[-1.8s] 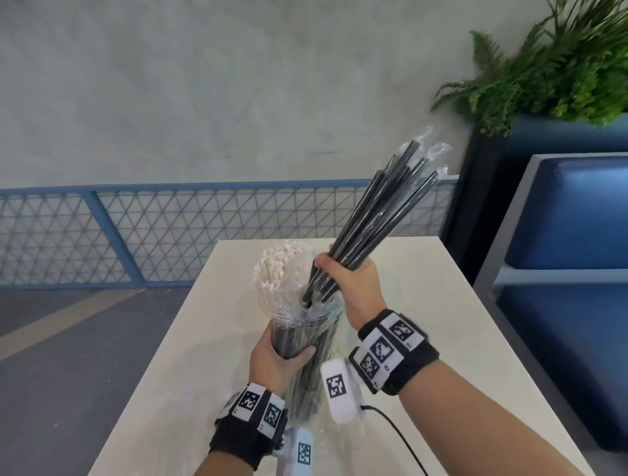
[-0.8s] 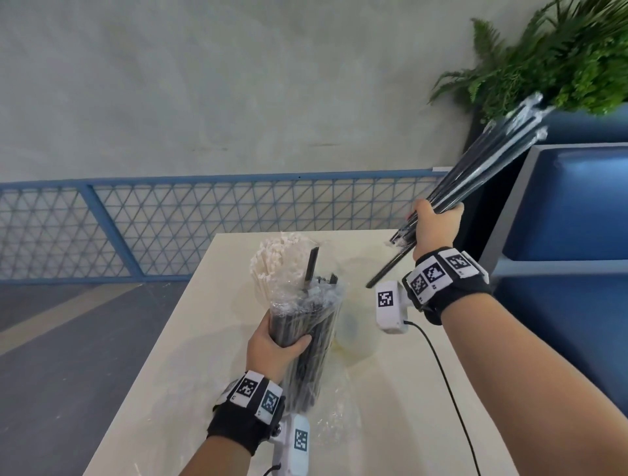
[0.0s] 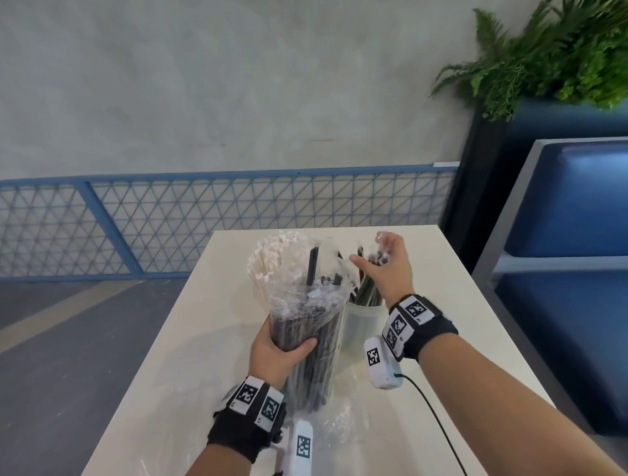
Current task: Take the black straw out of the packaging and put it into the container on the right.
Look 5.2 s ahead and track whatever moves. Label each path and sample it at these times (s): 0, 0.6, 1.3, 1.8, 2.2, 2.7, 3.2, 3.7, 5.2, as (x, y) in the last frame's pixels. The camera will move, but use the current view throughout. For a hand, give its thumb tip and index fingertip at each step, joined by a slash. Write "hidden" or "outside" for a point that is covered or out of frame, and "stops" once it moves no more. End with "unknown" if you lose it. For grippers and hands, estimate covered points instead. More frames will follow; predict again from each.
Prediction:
bunch of wrapped black straws: (369, 285) (344, 284) stops
bunch of wrapped black straws: hidden hidden hidden hidden hidden hidden (308, 323) (307, 298) (372, 232)
clear plastic straw bag: (309, 336) (295, 340) stops
left hand: (314, 341)/(291, 312) (313, 355)/(281, 307) (309, 348)/(284, 309) (309, 344)/(287, 309) (303, 352)/(285, 309) (299, 358)/(286, 314) (307, 347)/(288, 306) (307, 343)/(291, 311) (301, 335)/(282, 308)
right hand: (351, 255)/(375, 238) (317, 297)/(319, 281) (312, 296)/(306, 294) (340, 293)/(345, 309) (307, 323)/(312, 289) (303, 334)/(306, 285) (291, 330)/(303, 301) (299, 266)/(315, 250) (359, 210)/(373, 205)

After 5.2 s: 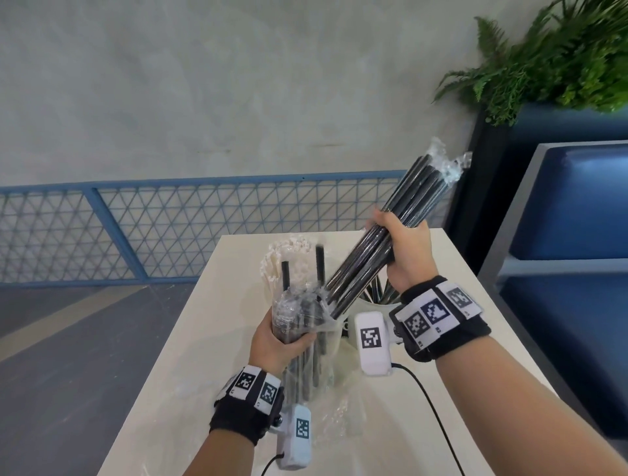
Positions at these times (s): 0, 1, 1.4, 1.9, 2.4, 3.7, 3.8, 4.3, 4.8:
bunch of wrapped black straws: (387, 234) (401, 243) (385, 263) (375, 279) stops
left hand: (313, 336)/(294, 310) (310, 335)/(296, 313) (309, 334)/(294, 312) (309, 334)/(295, 313) (310, 334)/(294, 311) (308, 345)/(301, 324) (310, 344)/(302, 323) (299, 290)/(296, 272) (278, 279)/(275, 274)
right hand: (371, 212)/(385, 208) (379, 238)/(396, 229) (366, 250)/(397, 233) (366, 266)/(363, 259) (345, 279)/(337, 273) (293, 328)/(300, 303) (292, 323)/(298, 302) (303, 315)/(305, 298) (311, 315)/(315, 296)

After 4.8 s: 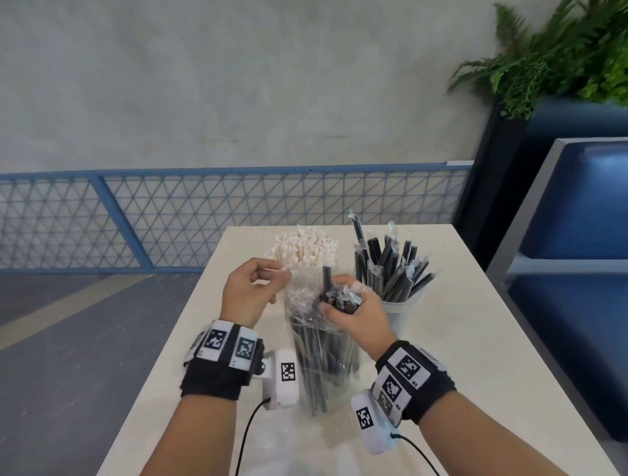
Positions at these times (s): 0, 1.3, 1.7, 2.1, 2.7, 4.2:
bunch of wrapped black straws: (334, 339) (368, 270) (401, 235) (460, 204) (392, 260) (412, 268)
bunch of wrapped black straws: hidden hidden (302, 349) (302, 347) (296, 343) (318, 334)
clear plastic straw bag: (320, 343) (321, 339) (318, 340) (322, 333) (311, 329) (313, 344)
left hand: (287, 274)/(283, 268) (334, 339)/(325, 325) (327, 344)/(318, 331) (321, 335)/(311, 324) (313, 332)/(307, 320) (344, 369)/(324, 312)
right hand: (320, 311)/(324, 293) (336, 282)/(344, 268) (372, 226)/(380, 225) (423, 196)/(439, 195) (369, 265)/(388, 253) (298, 332)/(304, 317)

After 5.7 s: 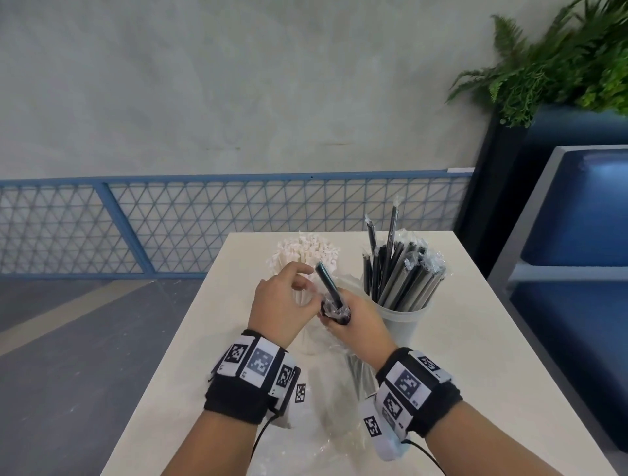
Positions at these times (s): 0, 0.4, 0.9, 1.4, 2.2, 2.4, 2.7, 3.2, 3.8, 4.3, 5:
bunch of wrapped black straws: (343, 324) (342, 323) (345, 329) (339, 325) (352, 268) (384, 236) (442, 194) (385, 258) (383, 279) stops
clear plastic straw bag: (326, 353) (325, 352) (335, 353) (325, 350) (321, 329) (318, 329) (316, 324) (304, 316) (280, 321) (317, 367) (334, 421)
left hand: (320, 293)/(314, 269) (305, 289)/(300, 270) (303, 309)/(301, 286) (293, 295)/(296, 299) (329, 351)/(320, 326) (330, 344)/(318, 330) (313, 337)/(303, 332) (311, 329)/(301, 322) (277, 329)/(275, 333) (293, 360)/(232, 336) (259, 364)/(260, 371)
right hand: (318, 316)/(318, 304) (316, 319)/(318, 312) (322, 302)/(322, 288) (319, 301)/(318, 289) (336, 252)/(340, 235) (354, 231)/(358, 220) (412, 184)/(427, 172) (371, 260)/(381, 247) (367, 330)/(384, 292) (373, 373)/(386, 351) (393, 402)/(398, 362)

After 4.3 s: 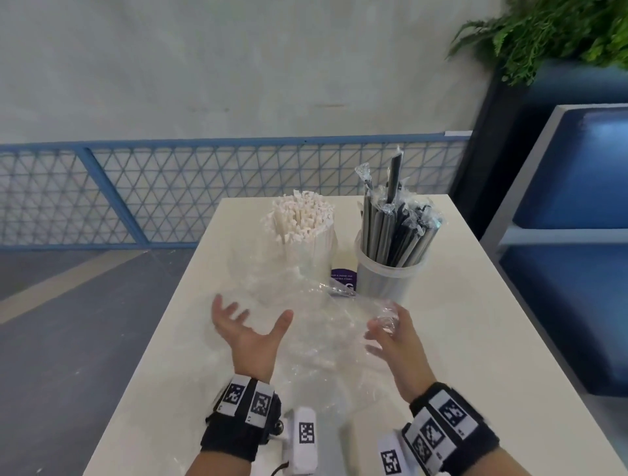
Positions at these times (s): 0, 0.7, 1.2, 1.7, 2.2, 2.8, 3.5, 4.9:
bunch of wrapped black straws: (379, 236) (379, 236) (379, 236) (379, 236) (379, 236) (379, 236) (383, 221) hidden
clear plastic straw bag: (314, 319) (330, 367) (321, 383) (321, 387) (340, 392) (361, 376) stops
left hand: (291, 311)/(229, 290) (258, 317)/(258, 324) (268, 352)/(290, 335) (356, 371)/(337, 324) (336, 414)/(309, 352) (384, 290)/(345, 237) (406, 252)/(382, 208) (414, 214)/(367, 182)
right hand: (368, 322)/(380, 302) (386, 349)/(391, 312) (337, 405)/(352, 351) (328, 409)/(359, 347) (367, 439)/(366, 351) (383, 324)/(415, 278) (385, 232)/(407, 186) (398, 254)/(433, 192)

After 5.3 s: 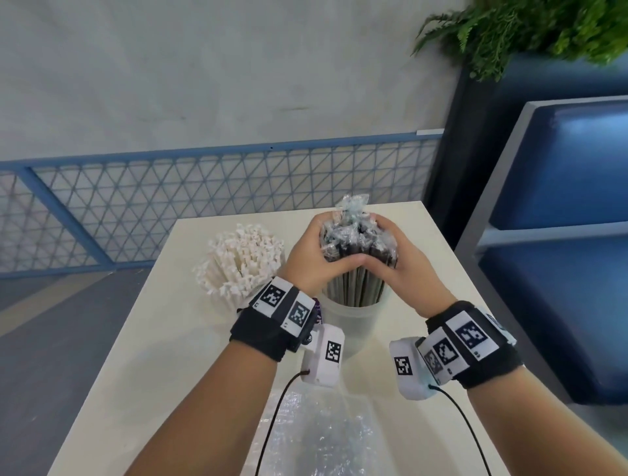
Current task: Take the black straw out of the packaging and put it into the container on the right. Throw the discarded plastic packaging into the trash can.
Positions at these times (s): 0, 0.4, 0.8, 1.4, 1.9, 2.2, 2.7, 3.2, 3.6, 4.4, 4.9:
clear plastic straw bag: (329, 432) (329, 432) (329, 432) (279, 461) (242, 458) (171, 383) (220, 343) (361, 373) (516, 429) hidden hidden
left hand: (359, 256)/(339, 218) (368, 292)/(322, 222) (325, 301)/(303, 258) (243, 433)/(250, 381) (201, 385)/(155, 335) (52, 380)/(28, 382) (129, 360)/(146, 337) outside/(328, 352) (469, 427)/(496, 379) unknown
right hand: (359, 256)/(369, 215) (357, 291)/(398, 230) (353, 285)/(385, 257) (274, 431)/(271, 375) (233, 410)/(241, 403) (205, 362)/(209, 364) (244, 353)/(249, 333) (406, 378)/(419, 397) (583, 475)/(589, 421) unknown

